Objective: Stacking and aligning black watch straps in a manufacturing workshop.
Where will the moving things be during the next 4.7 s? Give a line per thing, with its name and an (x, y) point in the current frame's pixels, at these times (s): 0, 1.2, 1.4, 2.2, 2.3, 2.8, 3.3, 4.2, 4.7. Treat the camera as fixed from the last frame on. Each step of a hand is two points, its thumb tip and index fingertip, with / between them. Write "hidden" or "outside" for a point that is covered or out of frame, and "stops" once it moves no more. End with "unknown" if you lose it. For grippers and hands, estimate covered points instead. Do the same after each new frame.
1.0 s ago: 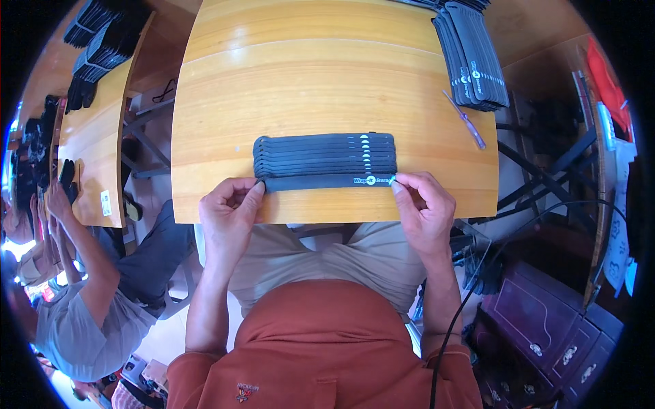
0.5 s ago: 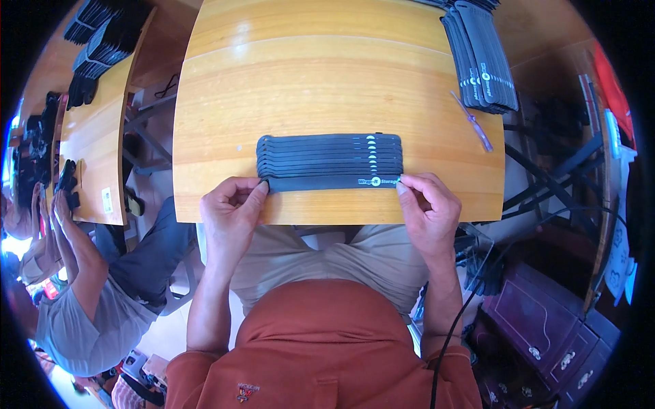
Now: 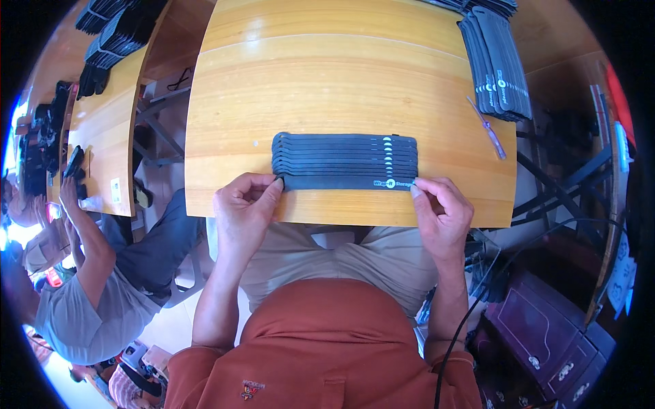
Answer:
right hand: (416, 189)/(417, 183) (414, 189)/(415, 184) (414, 189)/(414, 183) (415, 187)/(416, 175) (415, 188)/(416, 173) (409, 190)/(410, 164) stops

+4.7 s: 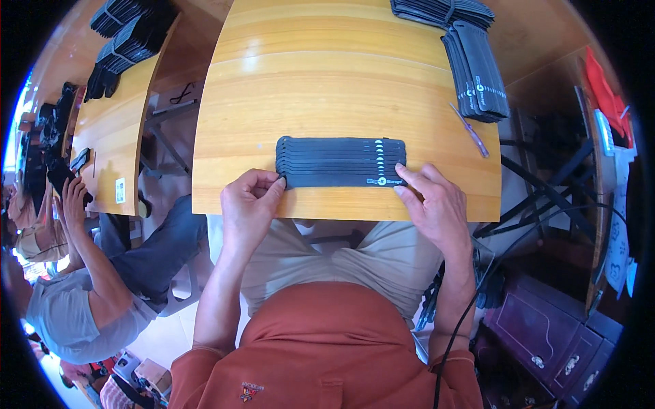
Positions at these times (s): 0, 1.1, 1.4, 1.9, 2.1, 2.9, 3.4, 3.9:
left hand: (280, 181)/(278, 182) (280, 182)/(281, 172) (283, 183)/(285, 172) (285, 198)/(280, 174) (289, 203)/(282, 171) (290, 213)/(273, 175) (287, 181)/(274, 164) (284, 162)/(283, 154)
right hand: (400, 191)/(399, 171) (400, 190)/(400, 169) (373, 192)/(381, 163) (308, 222)/(316, 171) (351, 217)/(371, 171) (349, 214)/(369, 171) (363, 187)/(371, 165) (335, 189)/(345, 155)

